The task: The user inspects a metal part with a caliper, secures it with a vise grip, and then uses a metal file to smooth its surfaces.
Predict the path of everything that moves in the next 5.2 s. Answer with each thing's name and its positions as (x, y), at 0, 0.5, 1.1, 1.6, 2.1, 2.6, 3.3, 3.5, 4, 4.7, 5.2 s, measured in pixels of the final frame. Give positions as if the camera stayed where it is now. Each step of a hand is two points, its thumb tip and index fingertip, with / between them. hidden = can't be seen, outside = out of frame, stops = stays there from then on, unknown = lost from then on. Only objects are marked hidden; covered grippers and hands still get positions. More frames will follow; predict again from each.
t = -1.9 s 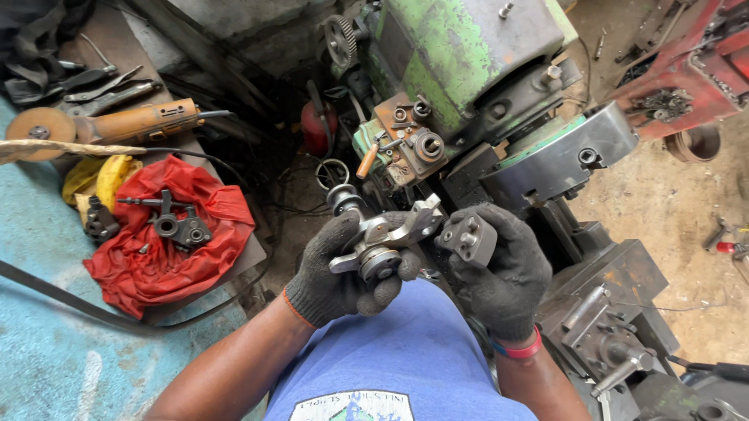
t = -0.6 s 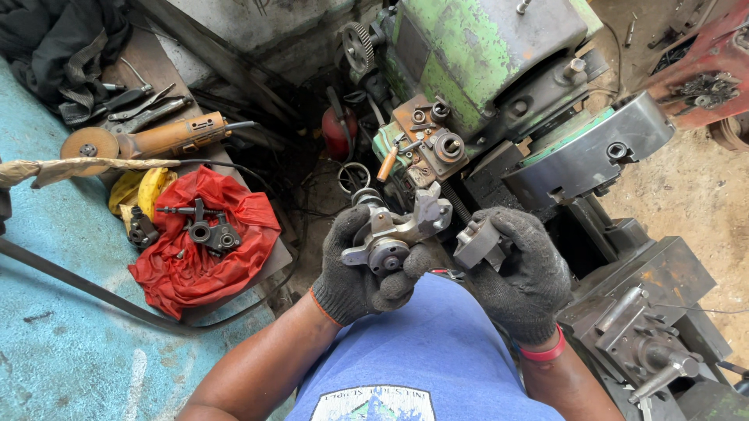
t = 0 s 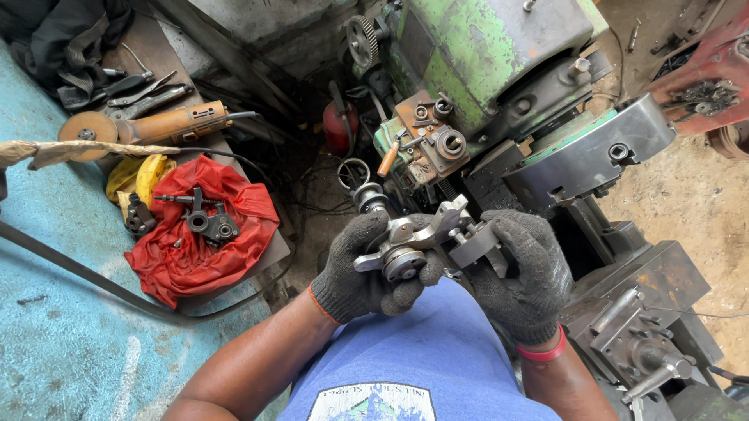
silver metal bracket with shaft: (404, 237) (402, 240) (409, 244) (414, 251) (428, 260) (440, 288) (433, 289) (429, 286) (415, 262) (414, 258) (411, 256)
dark metal block with pins: (476, 247) (479, 245) (474, 252) (466, 261) (475, 272) (486, 286) (481, 286) (481, 286) (493, 248) (475, 250) (473, 252)
left hand: (379, 219)/(439, 230) (388, 240)/(443, 225) (415, 271)/(447, 215) (437, 296)/(445, 210) (447, 297)/(456, 211) (455, 318)/(479, 239) (452, 323)/(469, 241) (452, 320)/(465, 240) (446, 305)/(441, 216) (441, 308)/(441, 214) (426, 301)/(436, 213)
right hand: (475, 263)/(496, 225) (461, 269)/(494, 228) (496, 254)/(481, 283) (492, 254)/(455, 238) (496, 266)/(464, 232) (514, 273)/(478, 238) (506, 284)/(482, 243) (505, 284)/(478, 248) (500, 264)/(480, 226) (484, 284)/(462, 226) (469, 291)/(463, 242)

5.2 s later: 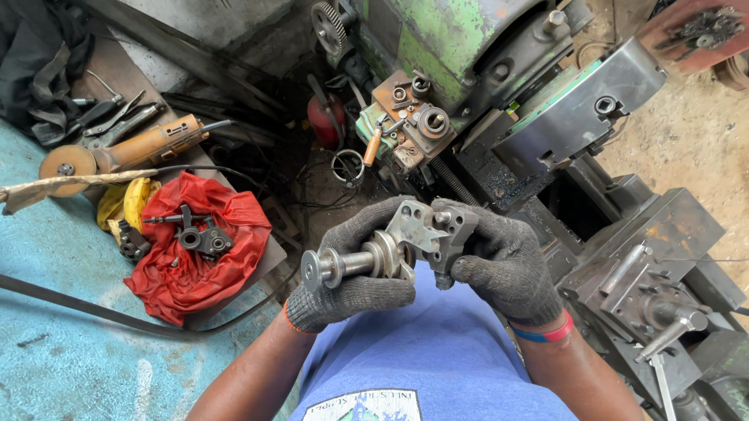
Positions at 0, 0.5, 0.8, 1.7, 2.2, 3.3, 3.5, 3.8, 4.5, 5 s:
silver metal bracket with shaft: (386, 251) (387, 253) (389, 253) (371, 257) (377, 253) (389, 259) (396, 268) (396, 269) (392, 268) (407, 269)
dark metal block with pins: (452, 237) (460, 238) (456, 237) (457, 218) (459, 210) (458, 224) (441, 268) (447, 269) (445, 261) (454, 257)
left hand: (406, 296)/(408, 203) (405, 300)/(405, 205) (416, 306)/(418, 206) (406, 309)/(404, 210) (402, 295)/(396, 206) (418, 306)/(425, 210) (423, 305)/(434, 218) (423, 313)/(429, 220) (422, 307)/(421, 213) (436, 295)/(433, 207)
right hand: (451, 278)/(441, 228) (467, 275)/(447, 232) (463, 271)/(445, 234) (452, 258)/(466, 202) (462, 251)/(485, 193) (453, 264)/(434, 227) (460, 267)/(432, 228) (468, 265)/(448, 218) (465, 263)/(451, 221) (471, 255)/(453, 211)

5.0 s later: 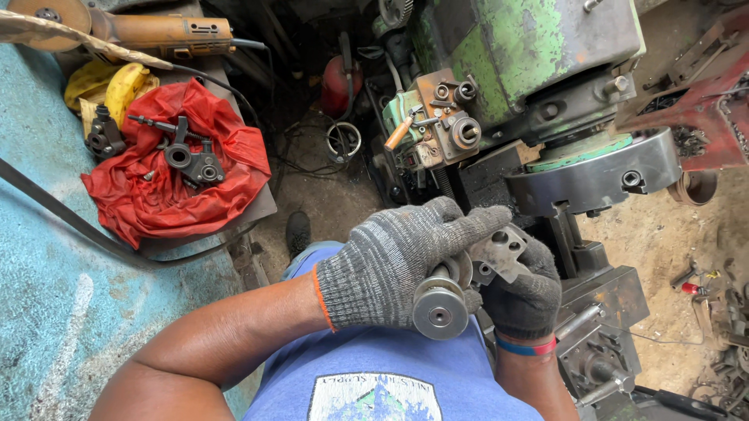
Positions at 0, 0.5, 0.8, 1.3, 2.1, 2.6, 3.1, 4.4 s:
silver metal bracket with shaft: (456, 271) (457, 268) (455, 271) (458, 275) (456, 251) (472, 222) (520, 242) (406, 247)
dark metal block with pins: (483, 271) (485, 269) (484, 273) (485, 263) (488, 247) (552, 220) (533, 294) (436, 242)
left hand: (481, 305)/(505, 219) (479, 297)/(507, 217) (482, 300)/(510, 221) (485, 299)/(509, 222) (479, 273)/(498, 203) (453, 246)/(465, 168) (509, 275)/(509, 268) (355, 235)/(441, 249)
right hand: (506, 275)/(494, 227) (510, 274)/(496, 230) (514, 280)/(500, 229) (494, 268)/(487, 232) (489, 223)/(484, 235) (505, 226)/(538, 198) (511, 293)/(535, 258) (444, 279)/(437, 258)

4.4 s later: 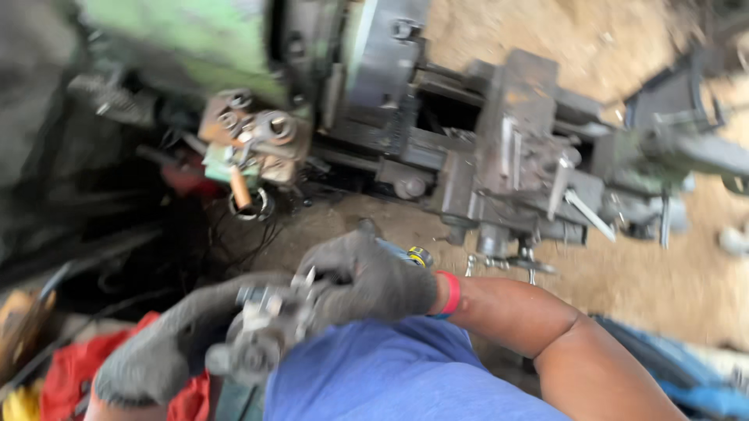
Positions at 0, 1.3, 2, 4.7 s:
silver metal bracket with shaft: (258, 339) (549, 290) (573, 318) (483, 166)
dark metal block with pins: (279, 302) (554, 278) (585, 293) (494, 133)
left hand: (198, 398)/(293, 296) (565, 292)/(563, 297) (589, 309)/(583, 305) (487, 169)/(486, 157)
right hand: (312, 318)/(300, 300) (578, 299)/(570, 280) (591, 286)/(584, 278) (616, 318)/(606, 334)

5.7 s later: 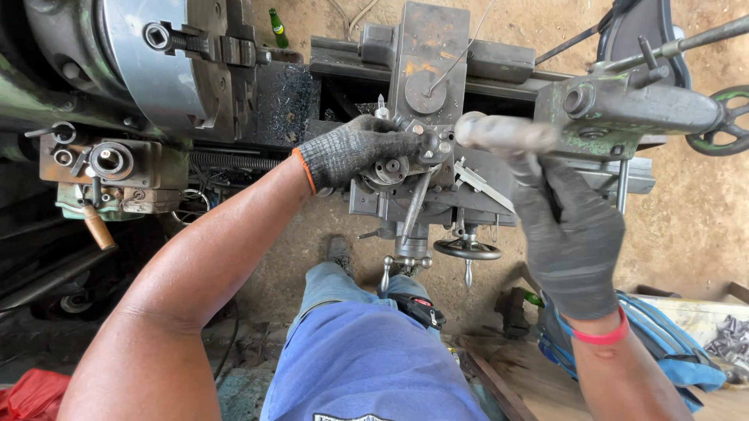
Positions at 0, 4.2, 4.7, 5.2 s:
silver metal bracket with shaft: (392, 167) (380, 168) (311, 209) (416, 311)
dark metal block with pins: (428, 145) (413, 141) (326, 157) (427, 262)
ball-peen hammer: (509, 137) (470, 127) (554, 206) (599, 248)
left hand: (425, 145)/(416, 161) (415, 155)/(392, 167) (301, 169)/(335, 174) (423, 274)/(429, 277)
right hand: (532, 188)/(527, 197) (488, 161)/(494, 170) unknown

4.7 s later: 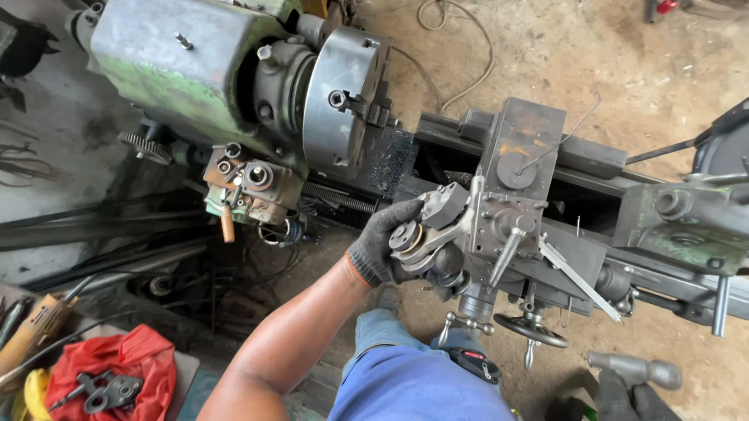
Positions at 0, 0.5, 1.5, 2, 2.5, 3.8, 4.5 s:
silver metal bracket with shaft: (421, 243) (509, 346) (487, 228) (492, 225) (488, 225) (448, 221) (456, 227)
dark metal block with pins: (444, 205) (525, 305) (520, 210) (524, 207) (520, 208) (478, 196) (489, 207)
ball-peen hammer: (641, 294) (689, 357) (600, 209) (616, 183) (618, 190) (642, 226) (615, 247)
left hand: (422, 210)/(447, 219) (522, 314)/(523, 320) (517, 216)/(504, 224) (521, 214)/(496, 224) (523, 213)/(498, 228) (460, 193)/(485, 216) (468, 205)/(477, 212)

